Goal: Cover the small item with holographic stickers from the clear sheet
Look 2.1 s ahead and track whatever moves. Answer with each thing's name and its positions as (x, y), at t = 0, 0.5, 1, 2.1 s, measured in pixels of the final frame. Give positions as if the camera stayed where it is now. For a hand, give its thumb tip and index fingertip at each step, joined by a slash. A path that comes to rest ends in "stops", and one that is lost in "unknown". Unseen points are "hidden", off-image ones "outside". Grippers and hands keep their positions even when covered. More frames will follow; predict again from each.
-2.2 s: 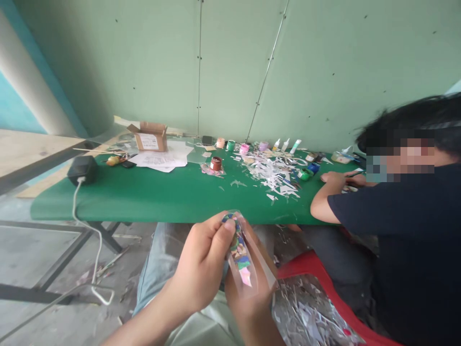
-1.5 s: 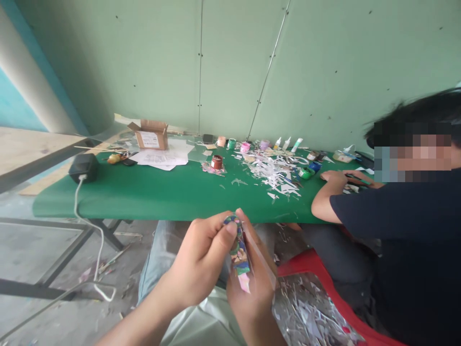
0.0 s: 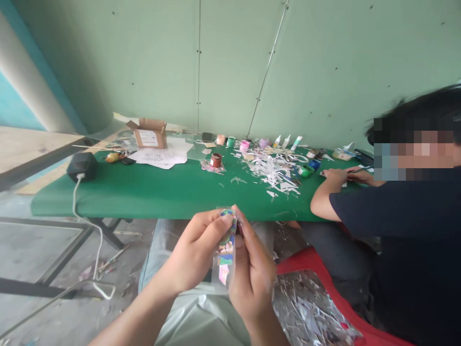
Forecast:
small colourful printed piece with clear film: (226, 248) (233, 250) (236, 252) (223, 237)
left hand: (234, 213)/(226, 242) (234, 213)/(227, 241) (237, 217)/(228, 245) (233, 209)/(223, 229)
right hand: (237, 240)/(236, 207) (235, 244)/(238, 210) (237, 245)/(239, 211) (232, 227)/(229, 200)

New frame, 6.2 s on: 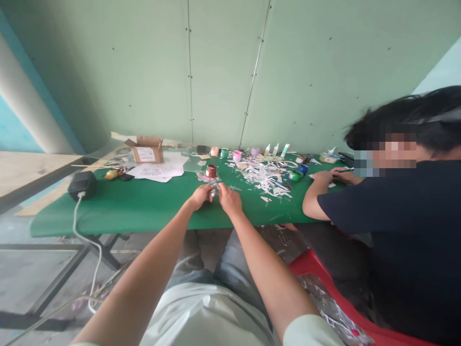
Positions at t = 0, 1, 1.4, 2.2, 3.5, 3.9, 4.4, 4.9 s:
small colourful printed piece with clear film: (213, 191) (219, 225) (219, 231) (218, 239) (215, 219) (217, 218) (211, 217) (218, 222)
small dark red cutter blade: hidden hidden (226, 215) (226, 230) hidden hidden (224, 224) hidden
right hand: (218, 188)/(217, 187) (227, 209)/(217, 207) (225, 219)/(214, 209) (225, 226)/(216, 204) (222, 233)/(214, 214) (227, 234)/(220, 207) (223, 226)/(214, 206) (226, 226)/(225, 210)

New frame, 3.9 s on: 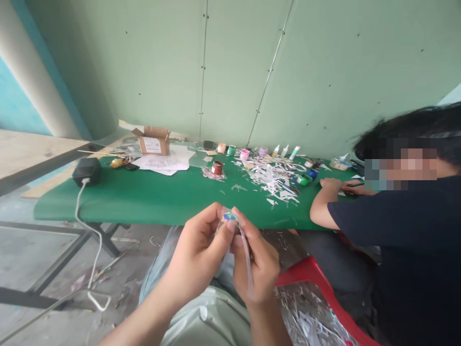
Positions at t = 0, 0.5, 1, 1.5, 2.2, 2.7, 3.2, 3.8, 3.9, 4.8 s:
small colourful printed piece with clear film: (229, 219) (222, 217) (230, 223) (224, 219) (225, 222) (226, 219) (227, 222) (228, 225) (227, 225) (230, 228)
left hand: (241, 217)/(230, 238) (229, 210)/(225, 232) (240, 213)/(232, 235) (238, 210)/(227, 231) (236, 211)/(228, 231) (237, 212)/(230, 233) (236, 212)/(225, 236) (236, 217)/(231, 243) (236, 220)/(232, 245) (239, 223)/(231, 248)
right hand: (238, 237)/(235, 208) (234, 228)/(225, 205) (236, 228)/(236, 210) (236, 227)/(234, 202) (238, 227)/(236, 198) (237, 231)/(223, 210) (238, 232)/(231, 203) (239, 237)/(229, 208) (237, 236)/(227, 209) (242, 240)/(239, 208)

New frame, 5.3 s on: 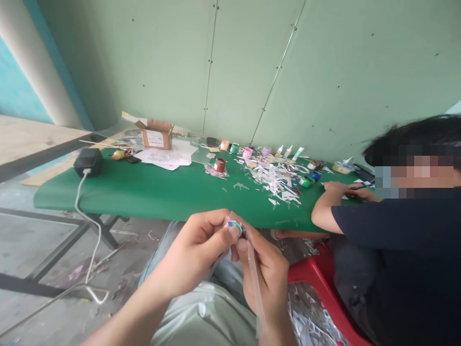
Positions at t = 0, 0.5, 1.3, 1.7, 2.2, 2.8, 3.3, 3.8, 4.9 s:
small colourful printed piece with clear film: (235, 227) (233, 223) (239, 233) (236, 236) (234, 229) (214, 225) (234, 225) (237, 221) (237, 227)
small dark red cutter blade: (243, 234) (242, 229) (250, 238) (246, 240) (252, 236) (258, 230) (255, 219) (245, 229) (256, 210)
left hand: (242, 222)/(239, 251) (246, 221)/(238, 246) (250, 228)/(245, 257) (245, 236)/(248, 257) (248, 238)/(241, 248) (230, 228)/(229, 220) (236, 213)/(230, 237) (241, 212)/(229, 239) (244, 218)/(226, 242)
right hand: (240, 240)/(229, 213) (243, 234)/(230, 206) (246, 244)/(233, 213) (245, 245)/(228, 220) (249, 236)/(236, 221) (240, 221)/(241, 235) (254, 224)/(244, 226) (242, 232)/(230, 220) (252, 212)/(243, 206)

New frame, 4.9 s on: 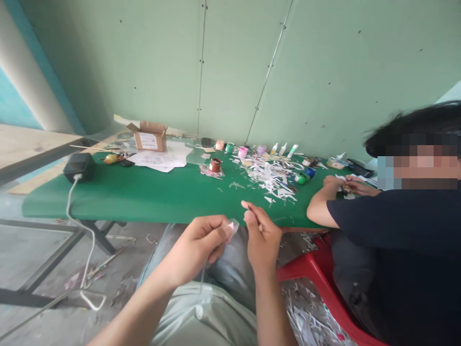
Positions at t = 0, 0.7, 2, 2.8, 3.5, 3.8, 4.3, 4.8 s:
small colourful printed piece with clear film: (230, 229) (210, 217) (229, 246) (207, 207) (202, 209) (201, 209) (176, 196) (205, 209)
small dark red cutter blade: (250, 210) hidden (259, 243) (241, 233) (229, 226) (230, 224) (254, 215) (235, 221)
left hand: (237, 219)/(220, 244) (218, 193)/(217, 202) (243, 246)/(239, 245) (221, 212)/(218, 214) (227, 217)/(212, 213) (227, 216)/(211, 213) (203, 198)/(189, 202) (230, 215)/(215, 215)
right hand: (246, 212)/(237, 207) (206, 241)/(209, 235) (242, 238)/(250, 266) (234, 227)/(227, 216) (232, 227)/(226, 211) (232, 225)/(226, 209) (250, 217)/(248, 205) (236, 223)/(232, 208)

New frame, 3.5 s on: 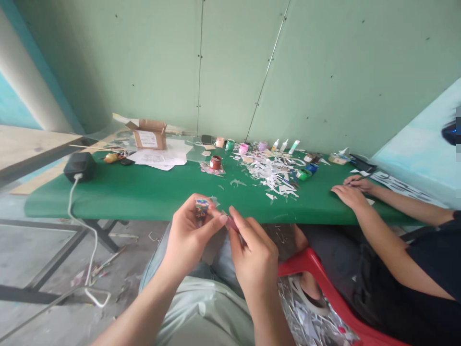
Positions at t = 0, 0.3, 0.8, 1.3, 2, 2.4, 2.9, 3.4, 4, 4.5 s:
small colourful printed piece with clear film: (202, 207) (202, 207) (176, 193) (206, 207) (217, 189) (227, 208) (231, 219) (231, 224) stops
small dark red cutter blade: (230, 223) (231, 221) (255, 212) (237, 218) (246, 209) hidden hidden hidden hidden hidden
left hand: (228, 214)/(213, 210) (228, 213)/(212, 210) (204, 195)/(189, 200) (231, 212)/(216, 212) (222, 187)/(220, 197) (231, 203)/(224, 226) (237, 214)/(226, 245) (236, 220)/(230, 250) (238, 220)/(235, 251) (237, 222)/(229, 253)
right hand: (233, 224)/(227, 208) (233, 222)/(227, 206) (252, 214)/(249, 202) (238, 220)/(233, 205) (243, 214)/(234, 205) (237, 219)/(225, 208) (246, 231)/(229, 214) (242, 236)/(231, 210) (243, 238)/(229, 214) (238, 237)/(232, 211)

